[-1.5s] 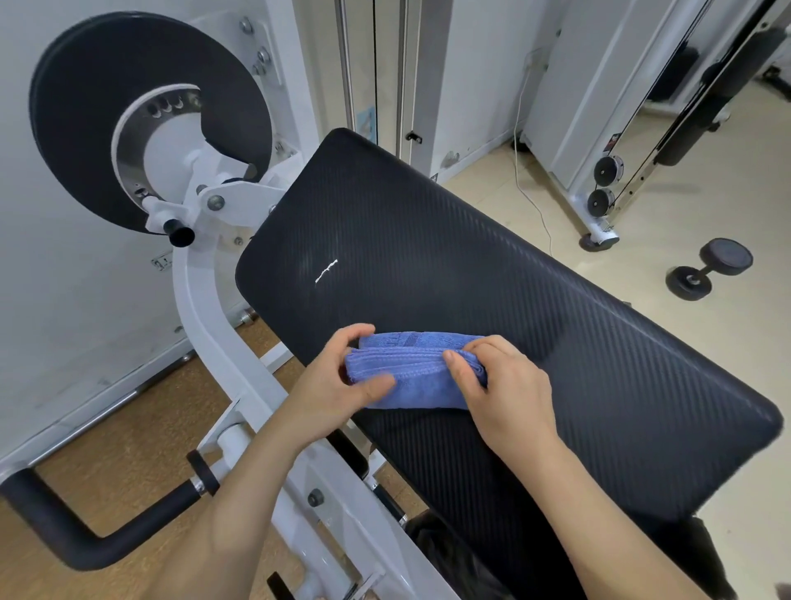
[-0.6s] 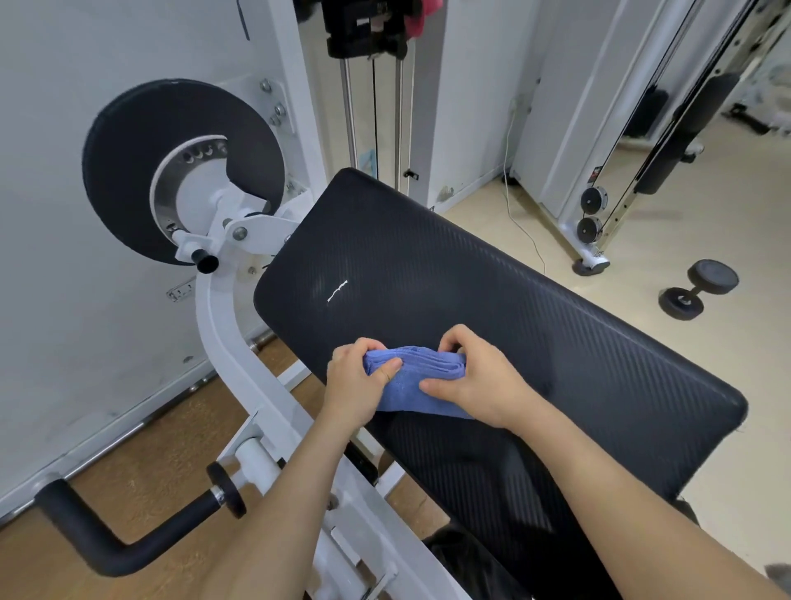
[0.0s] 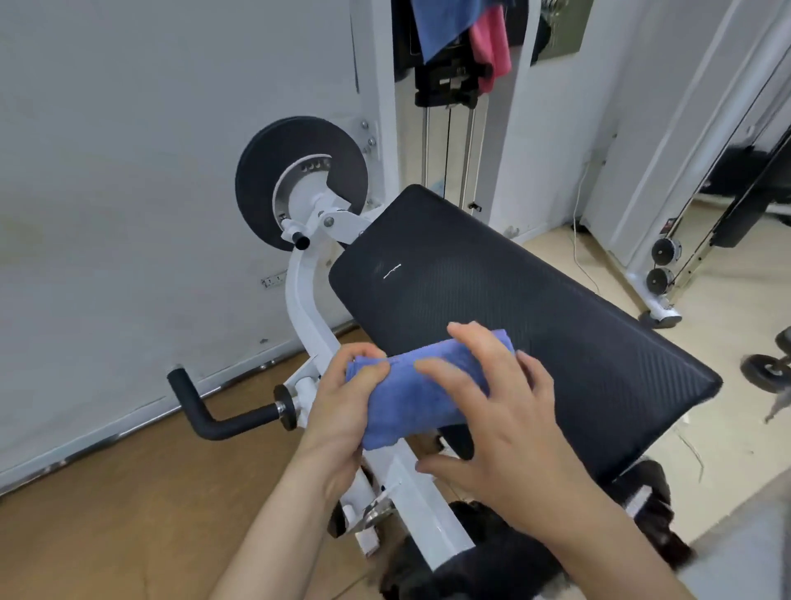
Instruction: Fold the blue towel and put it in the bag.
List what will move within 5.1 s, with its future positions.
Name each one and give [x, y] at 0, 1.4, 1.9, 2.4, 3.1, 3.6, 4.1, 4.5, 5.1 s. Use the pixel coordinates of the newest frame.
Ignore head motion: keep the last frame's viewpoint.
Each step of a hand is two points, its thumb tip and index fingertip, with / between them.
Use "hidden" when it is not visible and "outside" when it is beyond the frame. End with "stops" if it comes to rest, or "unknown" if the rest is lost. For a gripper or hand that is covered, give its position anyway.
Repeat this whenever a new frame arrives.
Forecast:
light blue folded towel: [426, 390] outside outside outside outside [618, 408] [512, 471] [482, 497] [464, 541]
dark canvas backpack: [476, 563] [476, 563] [452, 593] outside [431, 550] [435, 462] [378, 505] [385, 515] [369, 520]
left hand: [385, 365]/[389, 364] outside outside outside outside outside outside/[167, 577] [361, 562]/[357, 541] [348, 498]/[358, 489]
right hand: [422, 465]/[419, 367] outside outside outside outside [588, 451]/[616, 475] [502, 503]/[535, 531] [466, 532]/[490, 568] [478, 575]/[450, 570]

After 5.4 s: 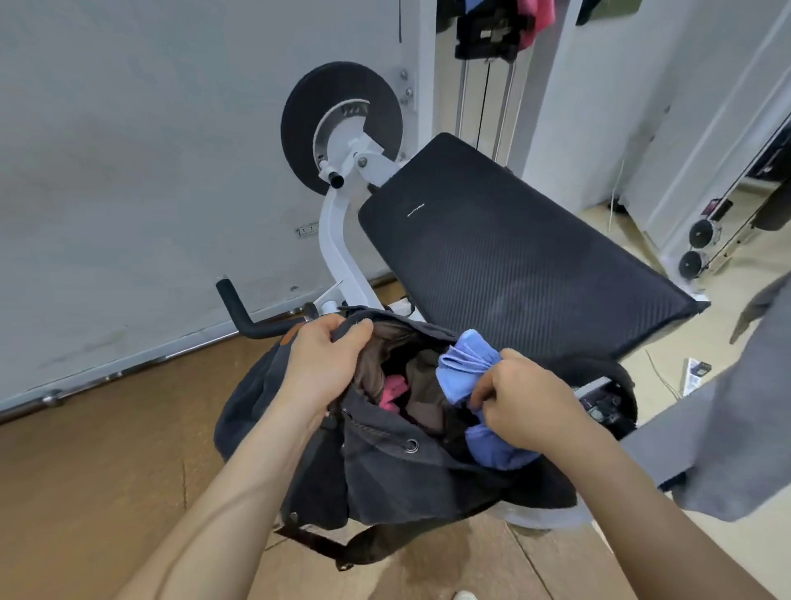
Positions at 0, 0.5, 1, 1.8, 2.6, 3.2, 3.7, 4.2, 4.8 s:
light blue folded towel: [480, 393] [483, 393] [452, 390] [426, 361] [425, 360] [408, 340] [417, 346] [436, 350] hidden
dark canvas backpack: [377, 427] [404, 414] [388, 419] [392, 404] [385, 406] [381, 403] [380, 398] [379, 403] [380, 411]
left hand: [366, 318]/[361, 345] [370, 304]/[350, 311] [407, 362]/[427, 324] [409, 280]/[419, 274] [370, 366]/[392, 344] [374, 329]/[397, 275] [383, 337]/[403, 285] [425, 392]/[426, 370] [468, 535]/[463, 498]
right hand: [487, 394]/[466, 405] [486, 374]/[469, 390] [493, 416]/[480, 389] [455, 380]/[445, 372] [464, 395]/[458, 369] [412, 357]/[409, 355] [421, 378]/[426, 383] [472, 317]/[466, 326] [457, 322]/[451, 312]

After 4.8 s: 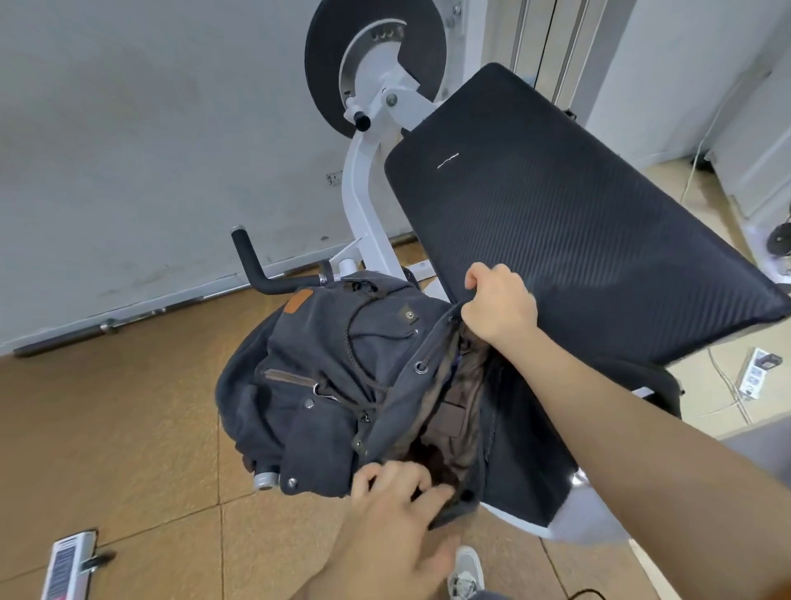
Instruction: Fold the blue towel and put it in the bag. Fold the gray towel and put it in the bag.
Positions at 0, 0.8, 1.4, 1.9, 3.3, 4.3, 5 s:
dark canvas backpack: [371, 396] [371, 411] [371, 413] [348, 403] [327, 400] stops
gray towel: outside outside outside outside outside outside [631, 180]
left hand: [454, 539]/[454, 497] [427, 449]/[406, 407] [398, 462]/[399, 431] [448, 492]/[479, 482] unknown
right hand: [475, 299]/[470, 286] [432, 342]/[426, 304] [431, 350]/[434, 343] [533, 426]/[510, 411] unknown

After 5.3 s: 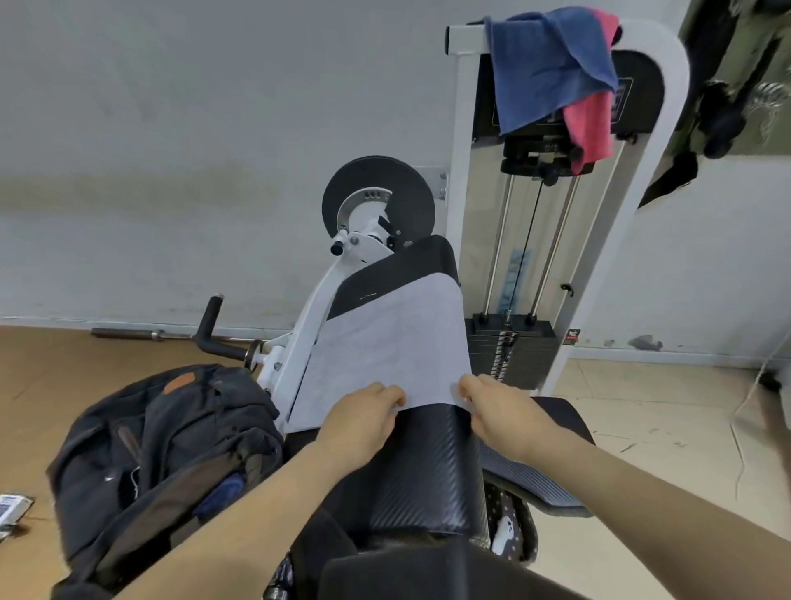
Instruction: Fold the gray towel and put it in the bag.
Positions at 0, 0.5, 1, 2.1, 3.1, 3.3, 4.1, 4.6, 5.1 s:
gray towel: [386, 350] [386, 355] [373, 362] [386, 368] [345, 357] [357, 357] [418, 360] [415, 350] [420, 354]
left hand: [394, 407]/[398, 400] [376, 422]/[375, 425] [325, 434]/[339, 414] [283, 436]/[284, 442] [291, 321]/[292, 270] [322, 297]/[316, 260] [405, 328]/[408, 345] [423, 391]/[436, 389] [419, 407]/[424, 397]
right hand: [475, 411]/[469, 404] [464, 408]/[473, 418] [464, 422]/[465, 420] [320, 421]/[349, 379] [273, 305]/[289, 316] [330, 300]/[325, 300] [390, 355]/[389, 342] [479, 388]/[466, 422] [477, 410]/[470, 405]

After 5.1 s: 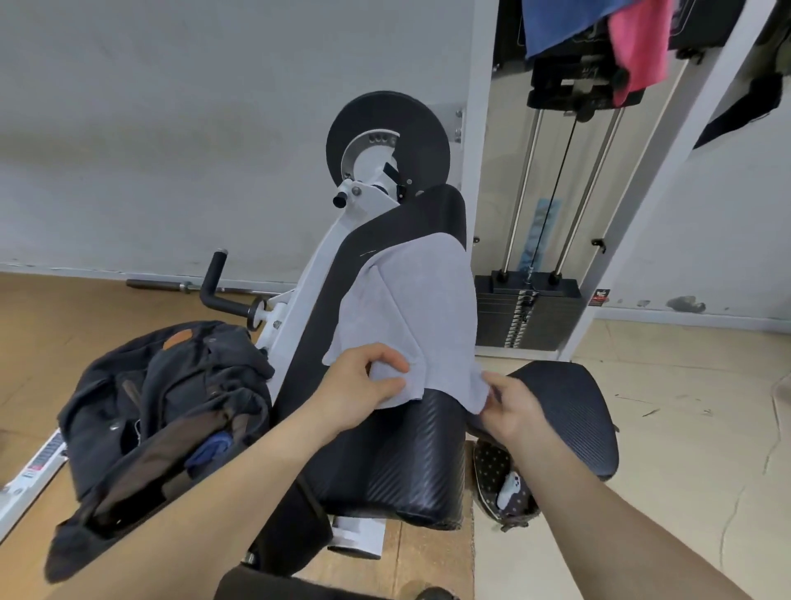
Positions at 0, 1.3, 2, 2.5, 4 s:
gray towel: [410, 319] [397, 331] [392, 345] [388, 336] [337, 230]
left hand: [399, 379]/[405, 369] [397, 301]/[408, 297] [403, 260]/[402, 259] [393, 233]/[404, 226] [137, 125]/[132, 122]
right hand: [471, 380]/[466, 373] [421, 304]/[413, 270] [415, 261]/[395, 247] [403, 261]/[406, 240] [467, 77]/[461, 89]

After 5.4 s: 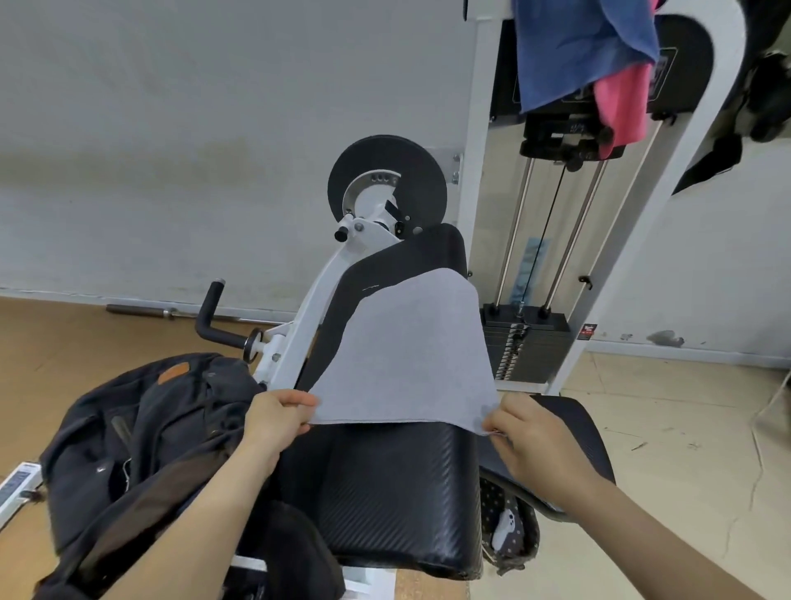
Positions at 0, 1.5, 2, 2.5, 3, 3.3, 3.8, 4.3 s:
gray towel: [408, 356] [400, 411] [401, 411] [399, 408] [390, 429] [389, 440] [395, 444] [397, 445]
left hand: [307, 409]/[313, 404] [324, 379]/[321, 372] [332, 346]/[329, 326] [319, 324]/[323, 317] [282, 374]/[286, 378] [281, 445]/[275, 433] [290, 470]/[303, 460] [307, 480]/[323, 455]
right hand: [497, 440]/[491, 435] [462, 343]/[461, 347] [466, 320]/[469, 313] [471, 307]/[463, 300] [479, 394]/[474, 387] [484, 469]/[483, 472] [494, 479]/[490, 482] [480, 490]/[471, 481]

